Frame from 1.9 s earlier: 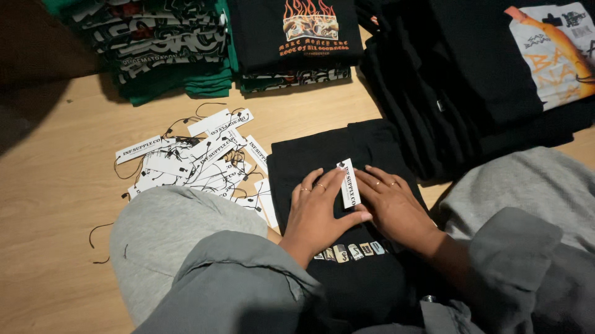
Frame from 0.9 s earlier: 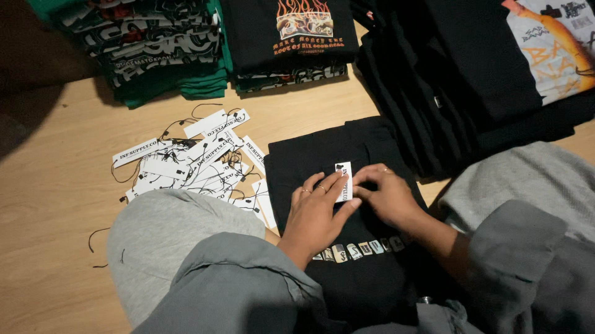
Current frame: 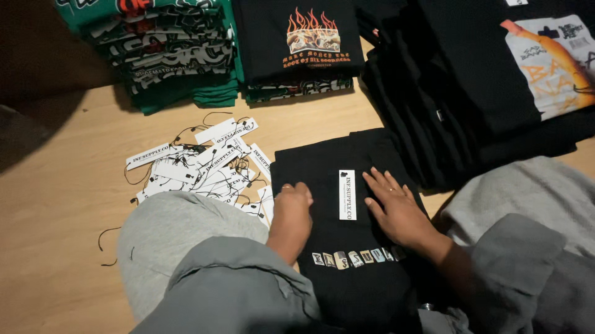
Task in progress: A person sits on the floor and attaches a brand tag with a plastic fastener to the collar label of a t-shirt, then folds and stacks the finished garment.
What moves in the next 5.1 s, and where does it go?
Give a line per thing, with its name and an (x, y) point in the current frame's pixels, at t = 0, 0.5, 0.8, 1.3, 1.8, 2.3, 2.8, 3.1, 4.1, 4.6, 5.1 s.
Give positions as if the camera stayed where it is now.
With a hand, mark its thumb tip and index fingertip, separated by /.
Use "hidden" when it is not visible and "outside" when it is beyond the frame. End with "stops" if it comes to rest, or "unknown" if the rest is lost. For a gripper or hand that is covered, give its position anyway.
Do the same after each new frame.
left hand: (308, 199)/(305, 203) (278, 181)/(254, 163) (355, 229)/(346, 182) (353, 206)/(343, 182) (355, 205)/(345, 182) (357, 204)/(351, 183) (357, 207)/(352, 186) (359, 208)/(354, 188) (328, 208)/(318, 181) (295, 201)/(279, 176) (294, 200)/(273, 184)
right hand: (368, 201)/(364, 174) (369, 202)/(364, 175) (372, 211)/(356, 184) (370, 211)/(357, 181) (368, 212)/(354, 182) (366, 216)/(350, 193) (359, 203)/(361, 201) (359, 202)/(359, 199) (370, 203)/(366, 178) (390, 193)/(408, 170) (397, 192)/(409, 182)

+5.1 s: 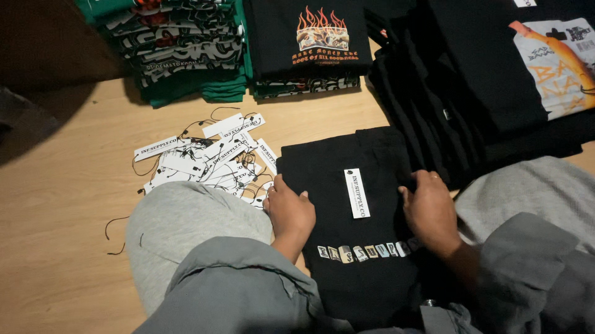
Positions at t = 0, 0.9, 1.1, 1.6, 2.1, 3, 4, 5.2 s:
black t-shirt with cut-out letter print: (358, 228) (365, 231) (365, 230) (360, 225) (356, 223) (352, 214) (349, 206) (350, 214)
white brand hang tag: (357, 193) (364, 199) (369, 196) (350, 183) (349, 183) (346, 172) (344, 161) (343, 170)
left hand: (299, 193)/(278, 178) (299, 169)/(281, 173) (309, 164)/(289, 175) (289, 165)/(280, 168) (294, 180)/(276, 167) (294, 179)/(272, 151) (293, 175)/(281, 144) (308, 193)/(296, 166)
right hand: (401, 189)/(413, 180) (416, 176)/(412, 169) (422, 169)/(412, 168) (394, 171)/(404, 166) (397, 190)/(412, 174) (402, 192)/(387, 171) (399, 176)/(391, 159) (384, 196)/(385, 176)

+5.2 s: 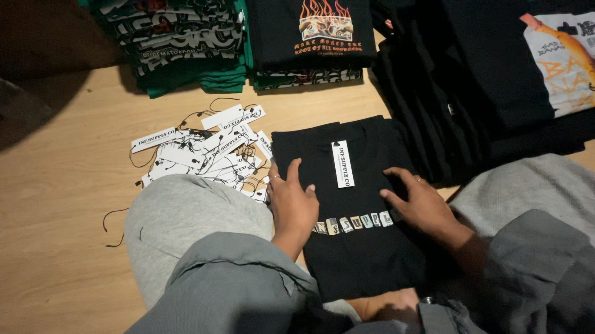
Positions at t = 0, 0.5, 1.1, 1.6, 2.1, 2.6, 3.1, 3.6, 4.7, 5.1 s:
black t-shirt with cut-out letter print: (350, 209) (349, 208) (350, 208) (350, 210) (350, 209) (350, 182) (474, 91) (553, 37) (567, 34) (567, 34)
white brand hang tag: (343, 164) (342, 164) (342, 164) (342, 164) (342, 161) (336, 127) outside outside outside outside
left hand: (308, 188)/(295, 160) (340, 214)/(312, 168) (339, 211)/(315, 166) (341, 206)/(317, 165) (309, 183)/(315, 168) (295, 171)/(323, 148) (426, 54)/(485, 25) (499, 27)/outside (369, 239)/(340, 176) (340, 232)/(333, 176)
right hand: (384, 191)/(385, 170) (367, 212)/(382, 172) (371, 205)/(382, 174) (373, 201)/(384, 173) (386, 207)/(392, 174) (403, 166)/(388, 136) (589, 55)/(561, 37) outside (384, 237)/(379, 182) (367, 237)/(354, 194)

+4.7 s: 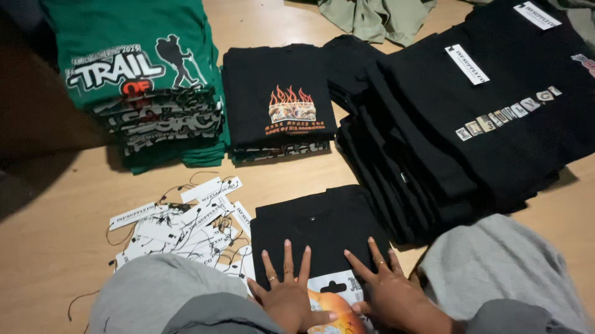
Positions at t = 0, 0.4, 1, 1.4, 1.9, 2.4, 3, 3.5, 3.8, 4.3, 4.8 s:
white brand hang tag: hidden hidden hidden hidden hidden hidden hidden hidden (194, 218) (201, 212) (218, 197)
small safety pin: hidden hidden hidden (240, 228) (268, 231) (317, 287) (341, 275) stops
left hand: (337, 317)/(309, 249) (313, 308)/(303, 247) (250, 254)/(241, 242) (237, 223)/(243, 230) (267, 231)/(266, 239) (315, 284)/(320, 289) (252, 234)/(252, 239) (200, 221)/(184, 218) (188, 217)/(184, 224) (197, 223)/(183, 225) (208, 210)/(206, 208)
right hand: (356, 310)/(347, 252) (339, 311)/(325, 264) (341, 309)/(327, 266) (341, 310)/(326, 266) (342, 310)/(328, 267) (313, 297)/(306, 279) (344, 275)/(342, 283) stops

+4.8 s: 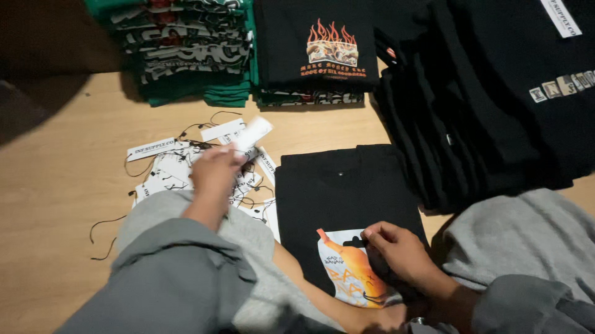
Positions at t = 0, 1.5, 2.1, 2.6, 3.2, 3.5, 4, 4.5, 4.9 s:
white brand hang tag: (249, 136) (323, 184) (284, 171) (280, 177) (300, 224) (326, 246) stops
small safety pin: (364, 233) (367, 223) (364, 225) (369, 223) (377, 217) (363, 227) (357, 229) (326, 211) (324, 207)
left hand: (235, 149)/(233, 148) (313, 196)/(312, 201) (287, 195)/(289, 184) (266, 179)/(286, 182) (294, 210)/(314, 193) (360, 232)/(364, 208) (348, 227)/(349, 226) (322, 210)/(326, 212) (320, 207)/(324, 209)
right hand: (369, 234)/(365, 240) (370, 223)/(362, 230) (366, 226)/(359, 235) (370, 223)/(363, 232) (379, 218)/(377, 226) (366, 228)/(360, 238) (362, 229)/(355, 242) (378, 233)/(394, 208) (376, 233)/(399, 203)

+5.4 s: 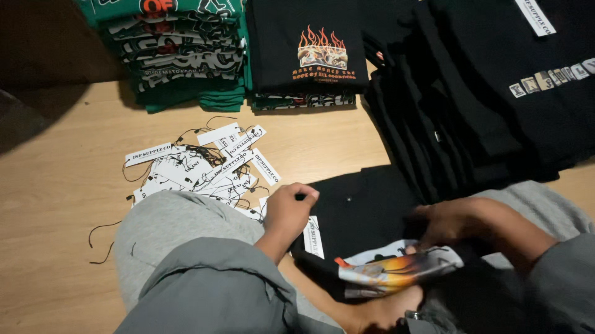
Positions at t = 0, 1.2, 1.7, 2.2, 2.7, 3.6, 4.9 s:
black t-shirt with banana print: (370, 238) (360, 244) stops
small safety pin: (316, 194) (341, 202) (343, 195) (339, 193) (341, 190) (345, 195) (346, 195)
left hand: (315, 197)/(316, 197) (337, 200)/(338, 203) (338, 197)/(338, 199) stops
right hand: (409, 251)/(411, 219) (347, 203)/(350, 202) (348, 193)/(347, 184) (348, 197)/(343, 184) (347, 190)/(347, 190) (349, 198)/(351, 195) (351, 196)/(350, 194)

